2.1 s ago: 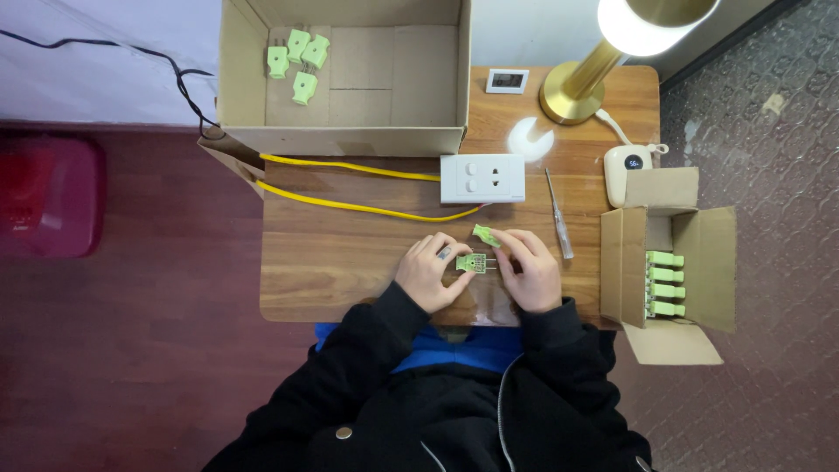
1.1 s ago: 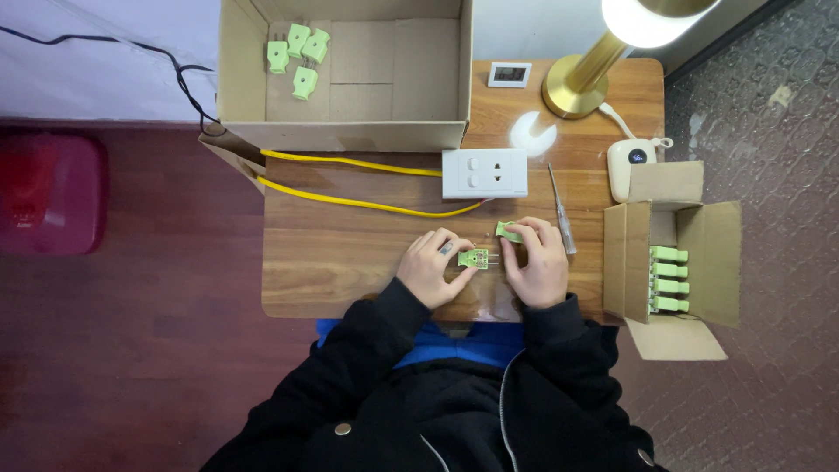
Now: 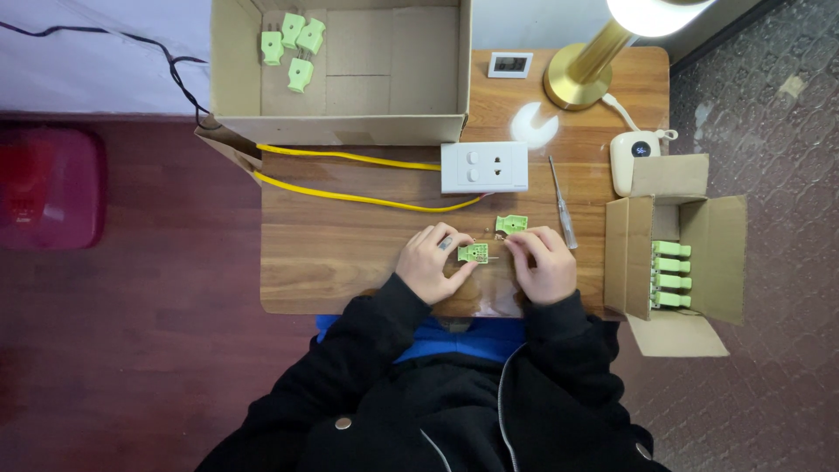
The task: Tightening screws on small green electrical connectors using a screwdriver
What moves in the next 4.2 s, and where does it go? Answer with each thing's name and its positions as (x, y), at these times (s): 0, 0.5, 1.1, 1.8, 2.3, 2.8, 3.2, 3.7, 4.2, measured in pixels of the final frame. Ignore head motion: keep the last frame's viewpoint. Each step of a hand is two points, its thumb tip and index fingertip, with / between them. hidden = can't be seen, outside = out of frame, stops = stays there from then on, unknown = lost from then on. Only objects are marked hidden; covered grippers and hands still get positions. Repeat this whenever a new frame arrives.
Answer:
yellow cable: (357, 199) (357, 199) (357, 199) (357, 199) (357, 199) (357, 199) (358, 199) (352, 222) (351, 226)
metal plug prong: (492, 258) (492, 258) (492, 257) (499, 237) hidden hidden hidden hidden hidden
left hand: (474, 265)/(470, 244) (474, 264)/(470, 244) (474, 265)/(470, 245) (475, 265)/(471, 244) (476, 265)/(472, 244) (464, 237)/(466, 227) (460, 211)/(467, 203) (438, 240)/(447, 235) (450, 249)/(452, 249)
right hand: (508, 240)/(510, 242) (504, 244)/(506, 243) (494, 258)/(495, 257) (505, 243)/(505, 244) (490, 258)/(493, 243) stops

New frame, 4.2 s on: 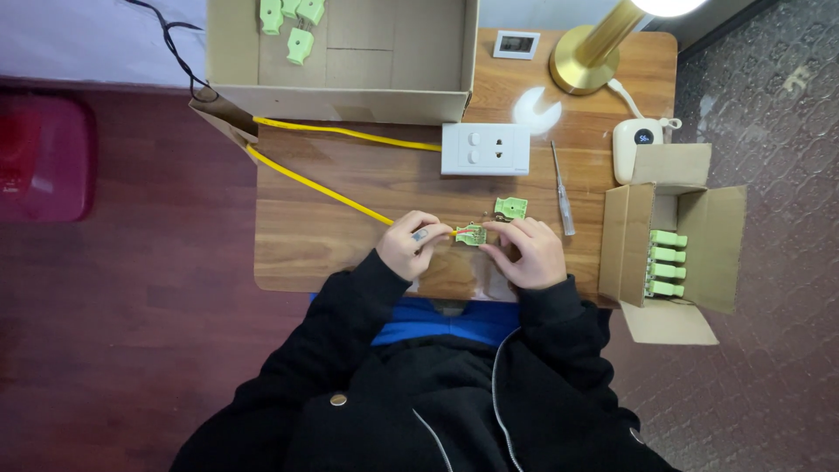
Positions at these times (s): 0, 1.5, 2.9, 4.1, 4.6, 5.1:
right hand: (483, 245)/(486, 228) (502, 225)/(502, 225) (492, 247)/(486, 244) (492, 226)/(490, 228) stops

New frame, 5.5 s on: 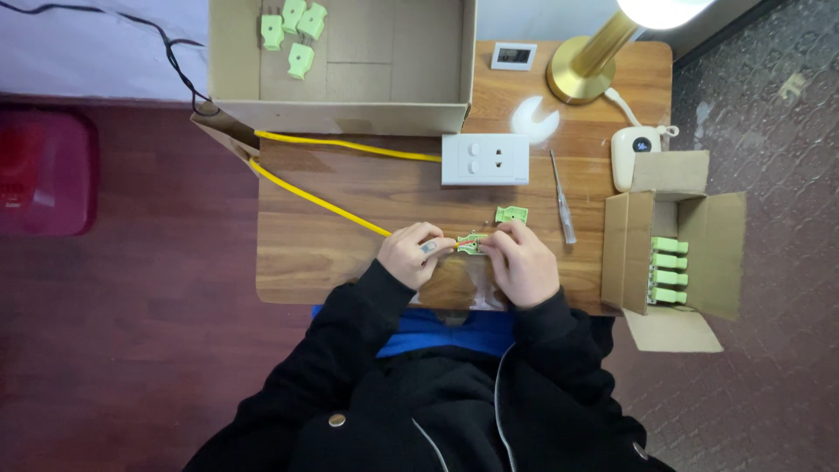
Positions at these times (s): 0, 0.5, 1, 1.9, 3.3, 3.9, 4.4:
green plug cover half: (511, 215) (511, 215) (507, 216) (515, 240) (473, 246) stops
left hand: (449, 245)/(450, 245) (452, 248)/(450, 247) (452, 246)/(450, 246) (451, 247)/(450, 247) (452, 247)/(451, 246) (467, 251)/(466, 231) (481, 255)/(474, 244)
right hand: (486, 242)/(490, 247) (481, 247)/(488, 244) (510, 228)/(515, 209) (517, 250)/(527, 229) (480, 258)/(478, 239) (478, 257)/(484, 245) (495, 252)/(502, 235)

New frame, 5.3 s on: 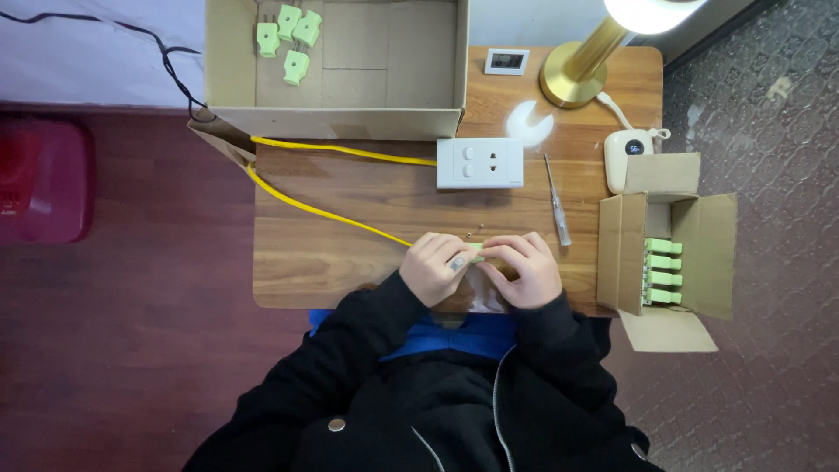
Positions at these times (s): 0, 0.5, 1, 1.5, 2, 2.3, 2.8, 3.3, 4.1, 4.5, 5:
left hand: (473, 255)/(472, 254) (470, 265)/(476, 258) (469, 267)/(474, 260) (467, 237)/(461, 234) (475, 232)/(463, 233) (472, 232)/(465, 229) (471, 256)/(461, 250) (471, 262)/(462, 252) stops

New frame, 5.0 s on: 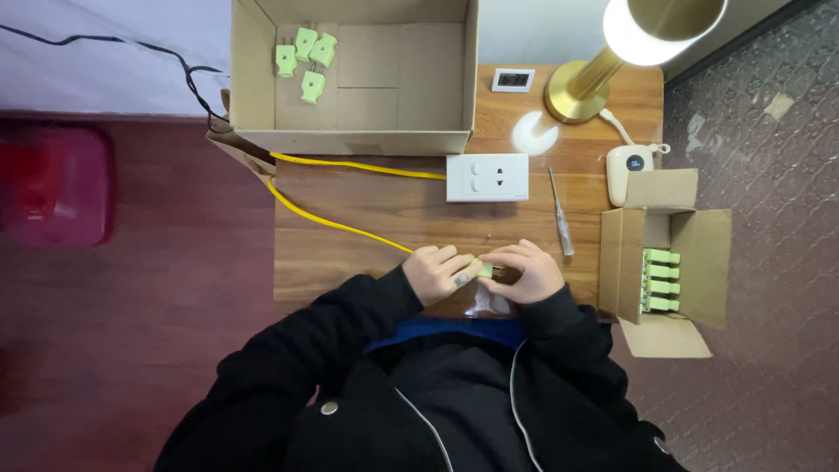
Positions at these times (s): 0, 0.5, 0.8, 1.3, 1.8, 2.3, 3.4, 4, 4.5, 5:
green plug base half: (482, 270) (467, 229) (465, 228) (473, 225) (476, 227) (480, 233) (466, 223) stops
green plug cover half: (482, 270) (467, 227) (465, 226) (473, 223) (476, 226) (482, 233) (466, 223) stops
yellow cable: (359, 232) (347, 255) stops
clear-handled screwdriver: (560, 215) (560, 215) (560, 215) (560, 215) (560, 215) (560, 215) (563, 221) (514, 257) stops
metal plug prong: hidden (470, 210) (466, 210) (476, 207) (480, 210) (489, 219) (465, 206) stops
metal plug prong: hidden (478, 212) (476, 211) (484, 208) (488, 212) (497, 222) (473, 206) (476, 208) stops
small metal screw: (489, 236) (489, 236) (489, 236) (487, 240) (485, 231) (486, 237) (466, 226) stops
left hand: (474, 273)/(473, 269) (467, 236)/(468, 230) (468, 235)/(467, 228) (478, 232)/(474, 224) (478, 236)/(475, 229) (476, 246)/(476, 237) (467, 231)/(464, 221) (470, 232)/(466, 225) stops
right hand: (479, 279)/(479, 258) (499, 242)/(501, 224) (494, 244)/(497, 239) (493, 242)/(492, 239) (494, 239)/(485, 232) (486, 237)/(489, 242) (563, 234)/(575, 240) (523, 267)/(522, 261) (519, 265)/(518, 258) (514, 259)/(514, 245)

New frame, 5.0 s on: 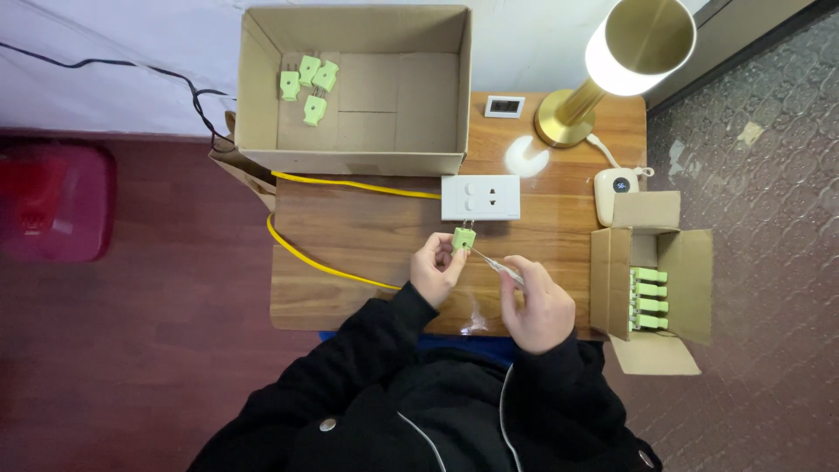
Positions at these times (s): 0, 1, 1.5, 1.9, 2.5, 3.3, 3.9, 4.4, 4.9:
right hand: (505, 272)/(505, 259) (503, 285)/(506, 267) (506, 277)/(500, 265) (512, 278)/(514, 278) (509, 283)/(509, 281) (504, 283)/(508, 277) (501, 270)/(510, 279) (506, 274)/(511, 279) (510, 272)/(519, 273)

